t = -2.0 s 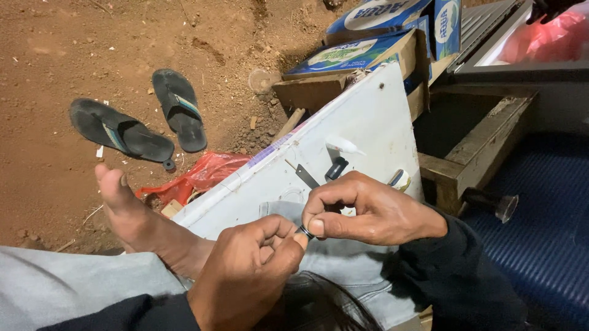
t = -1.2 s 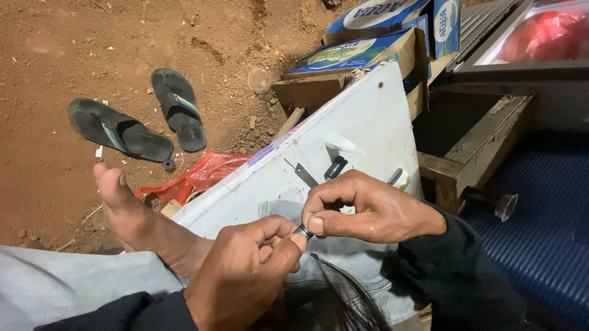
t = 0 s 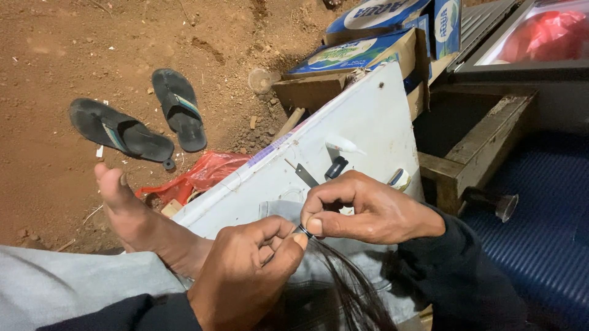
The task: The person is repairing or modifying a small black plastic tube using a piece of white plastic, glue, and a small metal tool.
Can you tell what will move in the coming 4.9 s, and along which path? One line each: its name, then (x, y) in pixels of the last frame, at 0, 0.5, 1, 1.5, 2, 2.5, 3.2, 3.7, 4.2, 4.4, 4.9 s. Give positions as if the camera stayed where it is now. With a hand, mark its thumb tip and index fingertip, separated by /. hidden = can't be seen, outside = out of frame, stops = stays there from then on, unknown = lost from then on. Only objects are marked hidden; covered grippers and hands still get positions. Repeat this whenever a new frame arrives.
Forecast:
left hand: (301, 240)/(295, 251) (301, 234)/(297, 253) (300, 236)/(295, 260) (300, 237)/(291, 265) (300, 238)/(289, 264) (302, 238)/(286, 264) (301, 239)/(290, 264) (299, 239)/(300, 259) stops

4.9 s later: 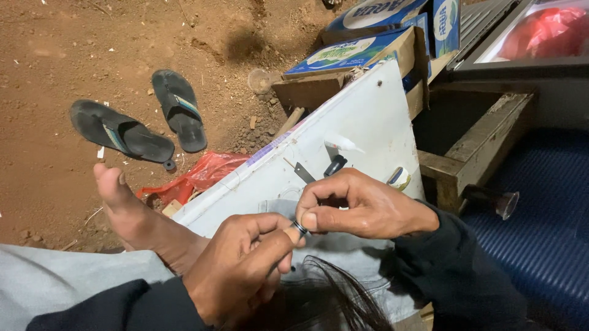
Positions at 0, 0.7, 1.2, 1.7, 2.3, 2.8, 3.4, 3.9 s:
black plastic tube: (297, 230) (294, 223) (292, 228) (289, 231) (288, 227) (249, 264) (227, 274) (211, 304)
left hand: (294, 237)/(296, 257) (298, 232)/(288, 258) (294, 237)/(293, 250) (296, 242)/(297, 246) (293, 242)/(296, 241) (282, 254)/(270, 237) (267, 246)/(258, 220) (271, 269)/(255, 234)
right hand: (307, 221)/(306, 228) (308, 216)/(303, 222) (304, 224)/(303, 229) (305, 228)/(304, 230) (309, 223)/(304, 223) (468, 148)/(464, 140) (346, 171)/(363, 140) (348, 163)/(358, 147)

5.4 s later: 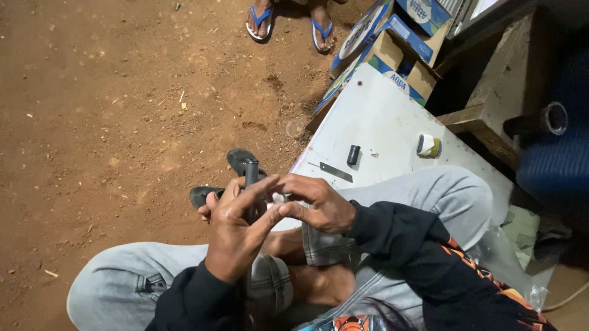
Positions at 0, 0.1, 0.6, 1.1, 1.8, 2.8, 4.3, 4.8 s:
black plastic tube: (251, 198) (252, 200) (255, 205) (261, 189) (260, 211) (259, 194) (261, 189) (262, 188)
small white glue bottle: (278, 198) (280, 197) (284, 184) (290, 193) (284, 192) (287, 199) (283, 224) (284, 227)
tiny white glue cap: hidden (282, 190) (293, 179) (304, 192) hidden (334, 149) stops
left hand: (286, 210)/(275, 179) (291, 216)/(274, 176) (289, 207)/(285, 176) (302, 212)/(285, 194) (297, 214)/(291, 188) (289, 216)/(288, 188) (279, 210)/(284, 201) (279, 209)/(285, 200)
right hand: (282, 209)/(274, 193) (283, 211)/(276, 192) (292, 202)/(283, 183) (300, 192)/(308, 185) (341, 140)/(341, 137) (292, 216)/(283, 194) (287, 228)/(280, 211) (286, 230)/(279, 219)

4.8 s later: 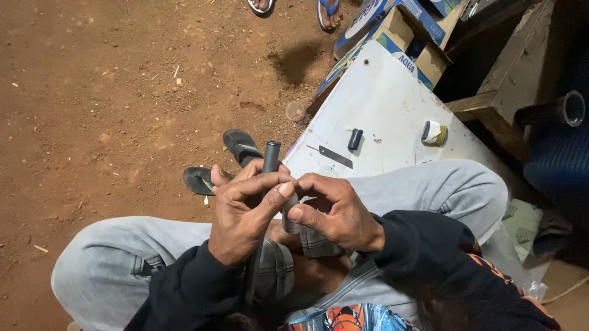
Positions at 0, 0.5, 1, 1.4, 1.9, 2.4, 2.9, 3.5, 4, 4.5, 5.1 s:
black plastic tube: (270, 167) (271, 167) (271, 167) (272, 167) (272, 167) (274, 165) (271, 165) (270, 165) (259, 162) (256, 160) (252, 157)
small white glue bottle: (291, 211) (291, 206) (291, 202) (296, 197) (296, 196) (300, 196) (296, 195) (305, 193) (309, 177) (332, 174) (331, 144)
left hand: (288, 190)/(294, 181) (289, 188)/(294, 177) (287, 189)/(293, 178) (288, 189)/(295, 175) (286, 188)/(293, 179) (288, 190)/(294, 174) (285, 187)/(291, 178) (282, 188)/(289, 180) (269, 178)/(276, 176) (276, 180)/(276, 172) (278, 175)/(270, 172)
right hand: (295, 213)/(287, 201) (297, 211)/(290, 194) (292, 214)/(290, 194) (291, 211)/(297, 188) (290, 211)/(299, 189) (292, 208)/(300, 186) (289, 209)/(293, 183) (295, 203)/(303, 180) (294, 190)/(304, 168) (305, 179)/(300, 169) (301, 143)/(303, 154)

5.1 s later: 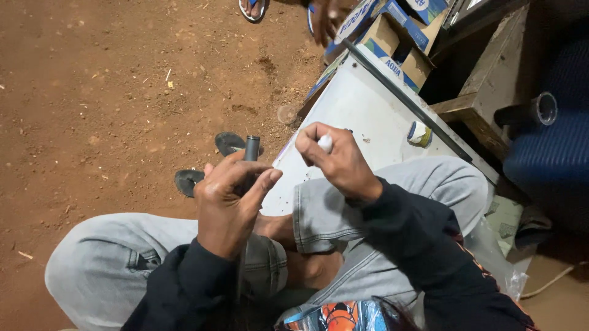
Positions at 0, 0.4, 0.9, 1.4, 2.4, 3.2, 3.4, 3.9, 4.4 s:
black plastic tube: (250, 156) (246, 147) (243, 139) (245, 159) (262, 165) (272, 170) stops
small white glue bottle: (325, 144) (310, 141) (304, 133) (287, 136) (323, 142) (316, 151) (313, 150) stops
left hand: (275, 173)/(268, 171) (253, 170)/(254, 170) (253, 156)/(246, 164) (254, 172)/(251, 163) (261, 165)/(275, 166) (272, 176)/(279, 174) (272, 173)/(280, 174) stops
right hand: (296, 144)/(299, 154) (289, 139)/(290, 141) (285, 134)/(290, 140) (280, 146)/(275, 128) (324, 151)/(318, 137) (311, 162)/(311, 141) (307, 161)/(310, 137) (305, 160)/(308, 134) (301, 160)/(302, 140)

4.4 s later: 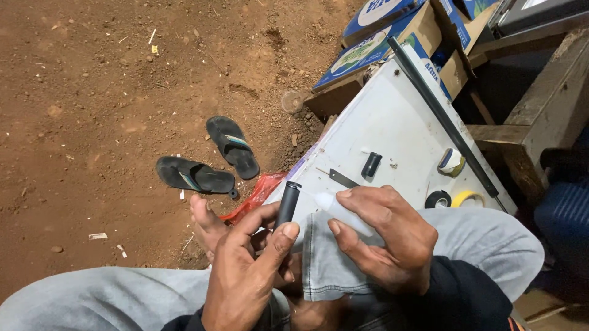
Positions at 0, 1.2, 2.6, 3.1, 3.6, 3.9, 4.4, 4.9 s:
left hand: (293, 228)/(293, 212) (295, 230)/(297, 213) (300, 232)/(295, 207) (301, 233)/(295, 208) (300, 235)/(295, 208) (302, 236)/(295, 210) (301, 234)/(296, 213) (294, 229)/(295, 213)

